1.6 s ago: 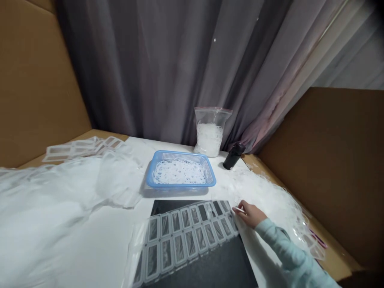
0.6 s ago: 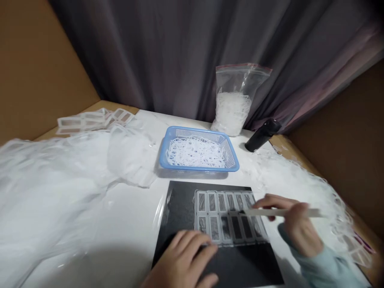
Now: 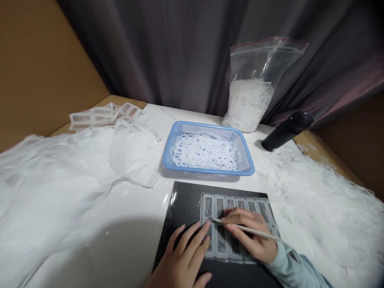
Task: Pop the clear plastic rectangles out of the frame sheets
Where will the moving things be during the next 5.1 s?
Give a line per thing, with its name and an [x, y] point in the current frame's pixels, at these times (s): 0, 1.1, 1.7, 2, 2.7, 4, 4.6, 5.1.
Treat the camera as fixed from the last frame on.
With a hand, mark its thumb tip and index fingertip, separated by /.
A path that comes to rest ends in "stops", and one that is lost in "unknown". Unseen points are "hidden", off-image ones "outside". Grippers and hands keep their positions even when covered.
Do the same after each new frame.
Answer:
long metal tweezers: [246, 229] [244, 235] [240, 250] [245, 236] [243, 230] [240, 251] [236, 255] [275, 228]
left hand: [206, 263]/[211, 242] [216, 265]/[213, 241] [216, 257]/[213, 236] [215, 256]/[214, 236] [198, 247]/[210, 224] [210, 245]/[208, 224] [209, 240]/[208, 224] [209, 240]/[208, 222]
right hand: [229, 227]/[221, 225] [230, 233]/[219, 228] [228, 239]/[215, 229] [229, 224]/[220, 214] [228, 232]/[219, 225] [221, 237]/[214, 230] [221, 240]/[212, 234] [259, 210]/[245, 199]

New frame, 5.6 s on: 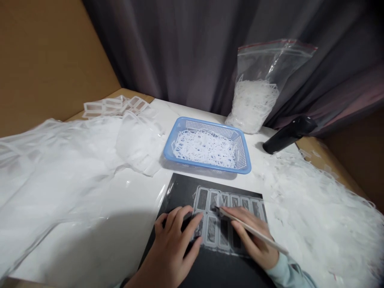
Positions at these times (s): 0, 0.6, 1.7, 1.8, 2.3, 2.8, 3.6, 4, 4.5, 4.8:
long metal tweezers: [250, 229] [245, 232] [273, 215] [284, 211] [259, 233] [259, 233] [247, 252] [302, 220] [274, 230] [273, 231]
left hand: [197, 231]/[204, 217] [213, 240]/[213, 217] [214, 234]/[211, 216] [214, 233]/[211, 216] [215, 249]/[226, 227] [218, 248]/[226, 227] [219, 249]/[225, 228] [217, 249]/[226, 227] stops
right hand: [236, 223]/[224, 211] [229, 226]/[217, 215] [260, 203]/[253, 190] [267, 201]/[261, 188] [242, 229]/[230, 219] [241, 228]/[230, 217] [234, 229]/[223, 215] [282, 205]/[278, 190] [254, 226]/[241, 217] [255, 227]/[241, 217]

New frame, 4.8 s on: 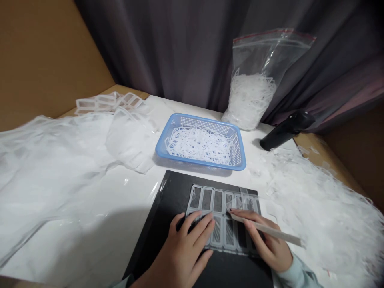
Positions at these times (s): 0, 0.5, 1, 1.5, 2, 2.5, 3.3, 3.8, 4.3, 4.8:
long metal tweezers: [265, 228] [255, 247] [307, 232] [283, 229] [278, 228] [267, 252] [303, 226] [289, 227] [280, 247] [300, 239]
left hand: [206, 244]/[218, 224] [207, 244]/[217, 224] [208, 245]/[217, 224] [206, 245]/[218, 224] [207, 256]/[226, 237] [206, 261]/[227, 243] [207, 260]/[227, 242] stops
right hand: [247, 224]/[233, 215] [238, 227]/[227, 212] [287, 210]/[279, 194] [263, 221]/[249, 213] [258, 222]/[245, 217] [247, 229]/[238, 221] [280, 216]/[268, 213] [269, 222]/[258, 218] [260, 225]/[249, 216] [274, 223]/[265, 219]

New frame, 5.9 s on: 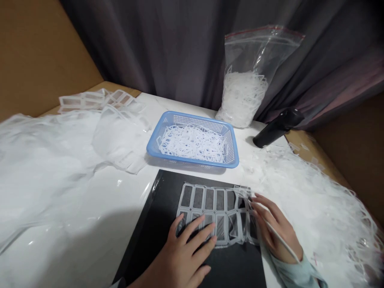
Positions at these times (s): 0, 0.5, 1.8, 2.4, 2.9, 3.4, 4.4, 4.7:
translucent plastic frame sheet: [218, 213] [217, 213] [212, 212] [210, 213] [210, 213] [210, 213] [205, 213] [205, 213]
long metal tweezers: [275, 232] [310, 217] [284, 235] [300, 264] [203, 254] [185, 286] [238, 263] [217, 267]
left hand: [203, 261]/[218, 241] [202, 257]/[217, 240] [191, 241]/[202, 240] [169, 268]/[185, 251] outside/[163, 249] outside/[163, 248] outside/[169, 250] outside/[180, 253]
right hand: [257, 215]/[249, 204] [292, 202]/[290, 195] [270, 223]/[256, 213] [274, 243]/[257, 224] [179, 244]/[176, 241] [171, 256]/[161, 248] [215, 239]/[212, 227] [194, 252]/[187, 241]

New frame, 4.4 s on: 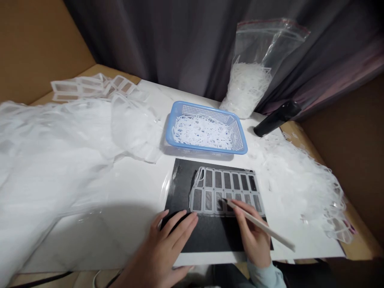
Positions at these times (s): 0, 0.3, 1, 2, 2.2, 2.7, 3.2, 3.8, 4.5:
long metal tweezers: [258, 223] [243, 227] [240, 233] [240, 240] [239, 242] [247, 232] [268, 226] [253, 227] [277, 225]
left hand: [186, 256]/[199, 222] [199, 262]/[208, 223] [198, 260]/[207, 224] [202, 262]/[207, 223] [200, 261]/[208, 224] [202, 263]/[208, 224] [204, 262]/[211, 224] [213, 261]/[219, 224] [215, 260]/[221, 221]
right hand: [236, 210]/[232, 201] [221, 220]/[215, 213] [220, 224]/[212, 216] [218, 224]/[210, 217] [217, 225]/[208, 217] [230, 213]/[223, 201] [244, 211]/[239, 203] [232, 220]/[225, 216] [259, 203]/[257, 192]

